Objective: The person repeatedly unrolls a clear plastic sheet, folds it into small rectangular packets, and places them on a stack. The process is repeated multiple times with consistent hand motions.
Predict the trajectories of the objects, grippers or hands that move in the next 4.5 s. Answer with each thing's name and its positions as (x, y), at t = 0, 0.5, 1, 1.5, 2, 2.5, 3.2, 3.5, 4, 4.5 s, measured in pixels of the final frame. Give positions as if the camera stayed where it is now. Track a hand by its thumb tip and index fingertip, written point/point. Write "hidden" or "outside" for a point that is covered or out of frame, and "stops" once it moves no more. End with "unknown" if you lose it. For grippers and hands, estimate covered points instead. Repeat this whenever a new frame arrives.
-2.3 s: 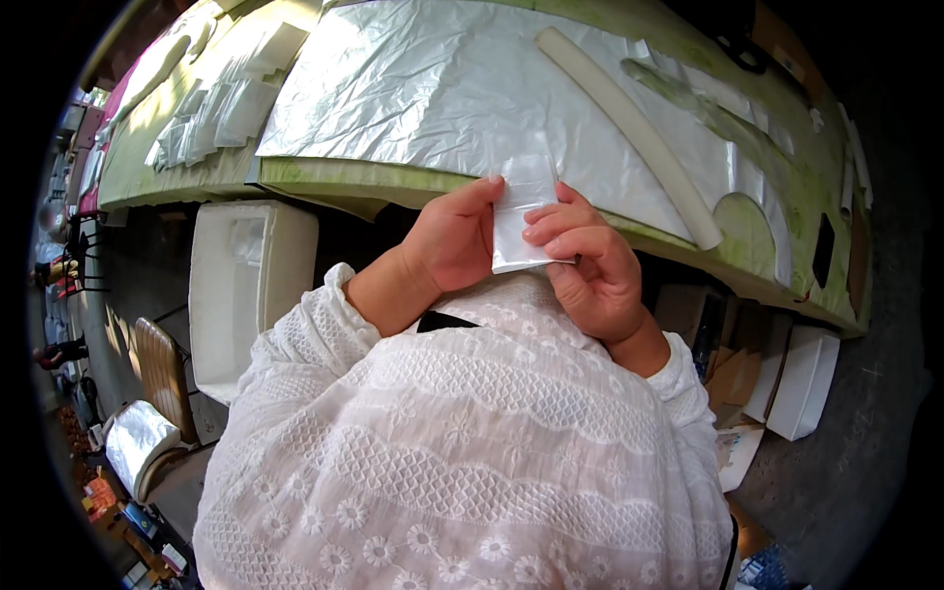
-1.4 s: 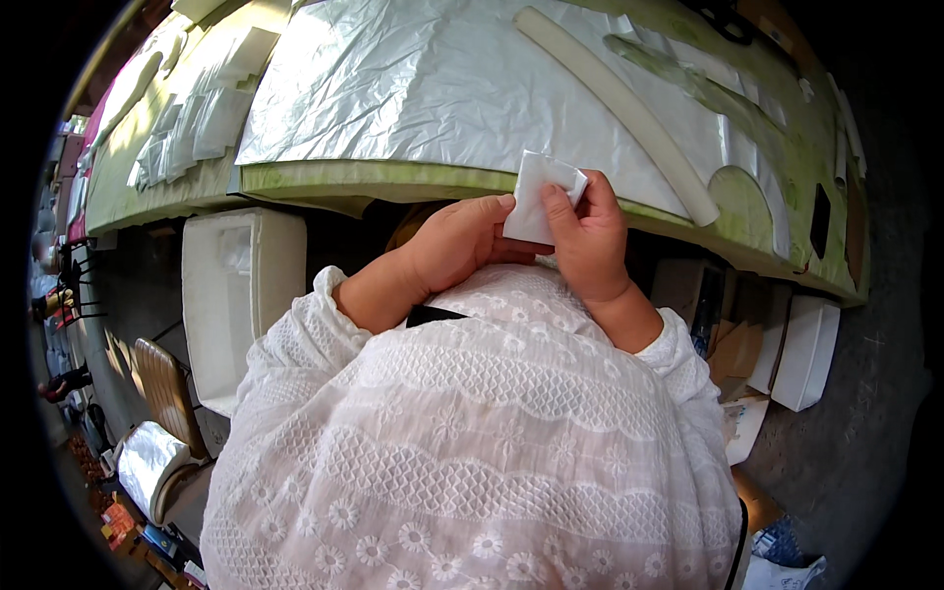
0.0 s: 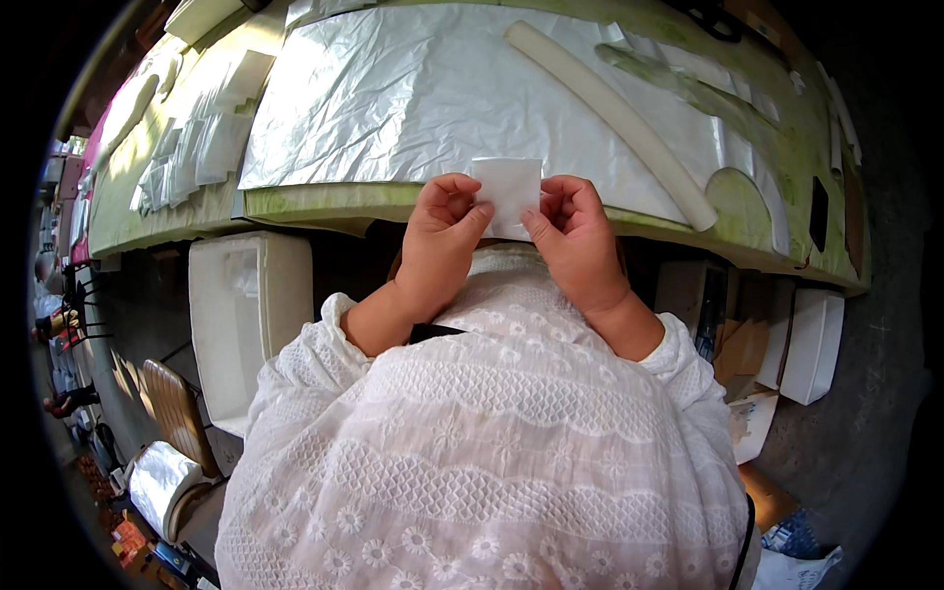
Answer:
folded plastic packet: (506, 196) (518, 207) (213, 138) (220, 138) stops
long white tube: (621, 115) (621, 115) (621, 115) (621, 115) (611, 111) (621, 125) (619, 124) (608, 130) (578, 131) (578, 131)
clear plastic sheet: (479, 100) (479, 100) (479, 100) (479, 100) (479, 100) (479, 100) (479, 100) (479, 100) (479, 100) (565, 123)
left hand: (485, 209)/(475, 180) (500, 223)/(513, 206) (228, 139)/(226, 121) (241, 145)/(247, 133) (230, 143)/(236, 124) (221, 145)/(216, 129) (230, 139)/(213, 130) (236, 123)/(213, 105) (634, 216)/(655, 180) (655, 190)/(652, 182)
right hand: (523, 214)/(539, 188) (551, 200)/(568, 171) (534, 203)/(539, 186) (535, 208)/(537, 196) (670, 196)/(680, 157) (640, 231)/(658, 189) (636, 229)/(656, 187) (610, 245)/(636, 189) (630, 237)/(655, 199) (639, 261)/(639, 247)

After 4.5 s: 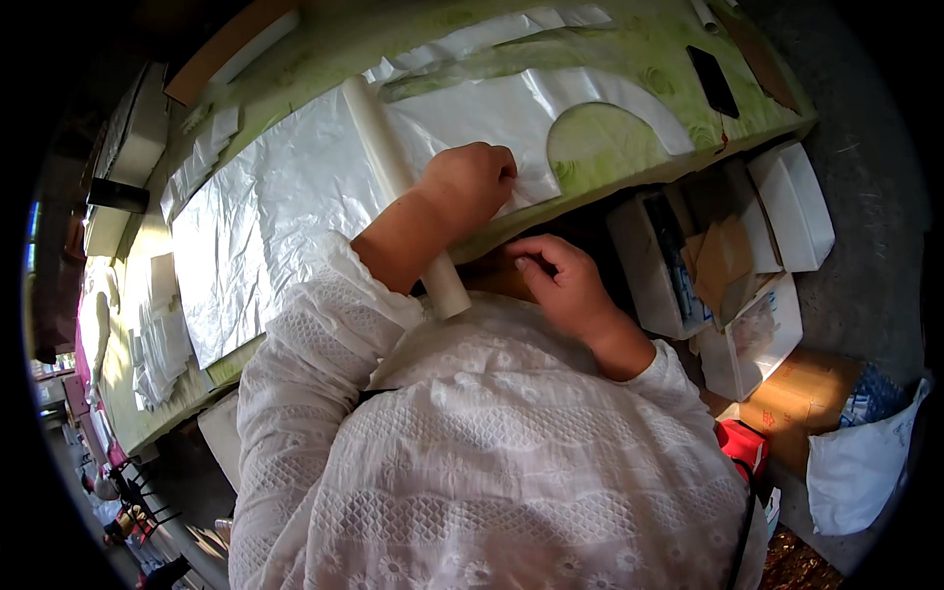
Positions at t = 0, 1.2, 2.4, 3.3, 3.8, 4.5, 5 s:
long white tube: (398, 183) (398, 183) (398, 183) (322, 229) (264, 254) (196, 290) (193, 302)
clear plastic sheet: (420, 162) (362, 186) (330, 196) (309, 198) (277, 218) (218, 250) (209, 260)
left hand: (507, 184)/(503, 176) (274, 197)/(271, 192) (359, 225)/(351, 205) (327, 221)/(343, 197) (294, 250)/(292, 213) (220, 282)/(182, 274) (205, 298)/(178, 286)
right hand: (520, 264)/(514, 251) (482, 161)/(479, 134) (381, 184)/(369, 161) (314, 274)/(289, 255) (289, 341)/(278, 334) (354, 355)/(338, 358) (355, 359)/(342, 361)

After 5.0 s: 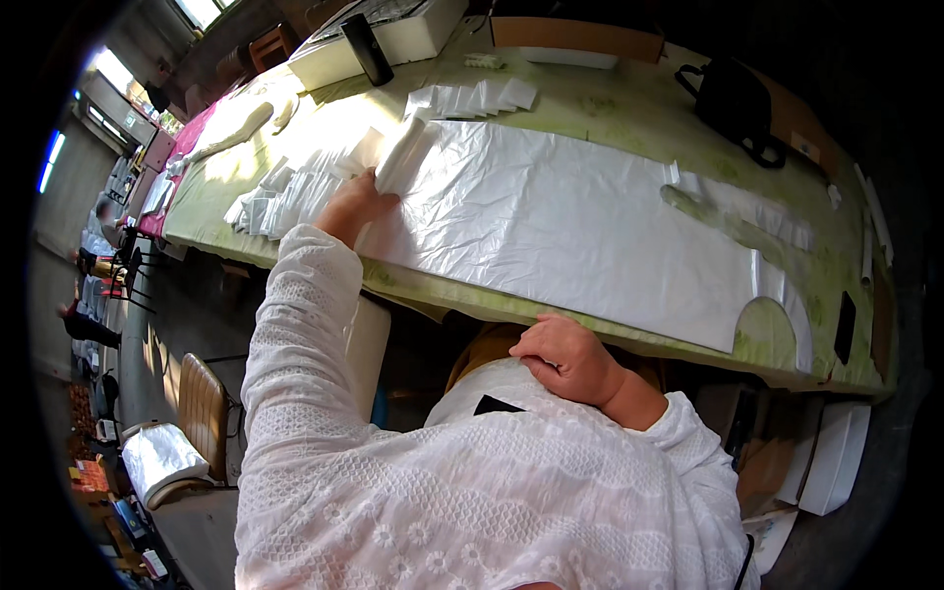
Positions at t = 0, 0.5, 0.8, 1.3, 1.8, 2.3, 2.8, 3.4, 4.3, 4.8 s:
long white tube: (376, 192) (557, 222) (574, 228) (616, 288) (681, 264) (664, 236) (671, 228) stops
clear plastic sheet: (388, 171) (557, 192) (570, 186) (567, 179) (555, 244) (568, 258) (584, 281) (585, 281) (588, 245) (588, 242)
left hand: (395, 199)/(373, 167) (573, 207)/(538, 172) (589, 191)/(549, 153) (559, 149)/(562, 138) (580, 195)/(582, 189) (555, 331)/(561, 326) (572, 381)/(588, 366) (580, 263)/(598, 236) (574, 270)/(573, 221) (603, 290)/(606, 231)
right hand: (526, 361)/(519, 355) (539, 330)/(572, 272) (568, 328)/(596, 277) (653, 436)/(646, 380) (695, 384)/(718, 333) (694, 296)/(697, 251) (580, 280)/(582, 236) (612, 341)/(586, 305) (597, 237)/(604, 252) (598, 242)/(609, 242)

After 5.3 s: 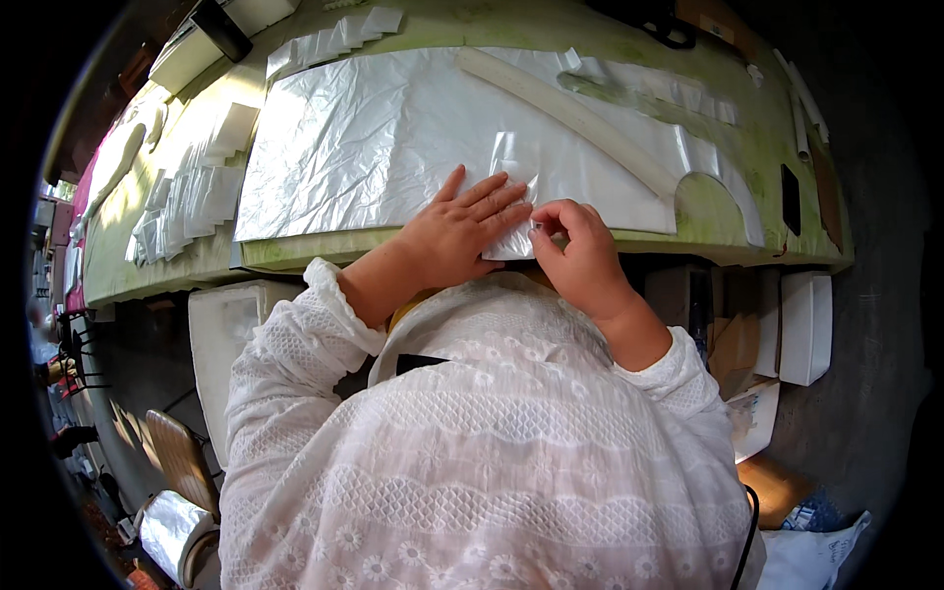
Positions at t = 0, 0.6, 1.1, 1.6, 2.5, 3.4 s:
clear plastic sheet: (510, 195) (507, 210) (508, 174) (507, 178) (430, 248) (224, 197)
left hand: (491, 264)/(527, 205) (489, 217)/(495, 185) (484, 178)/(478, 171) (510, 200)/(510, 151) (410, 251)/(408, 233) (232, 195)/(232, 177)
right hand: (540, 235)/(539, 214) (536, 218)/(529, 193) (530, 179)/(539, 185) (526, 177)/(528, 147) (504, 238)/(500, 213) (620, 179)/(623, 146)

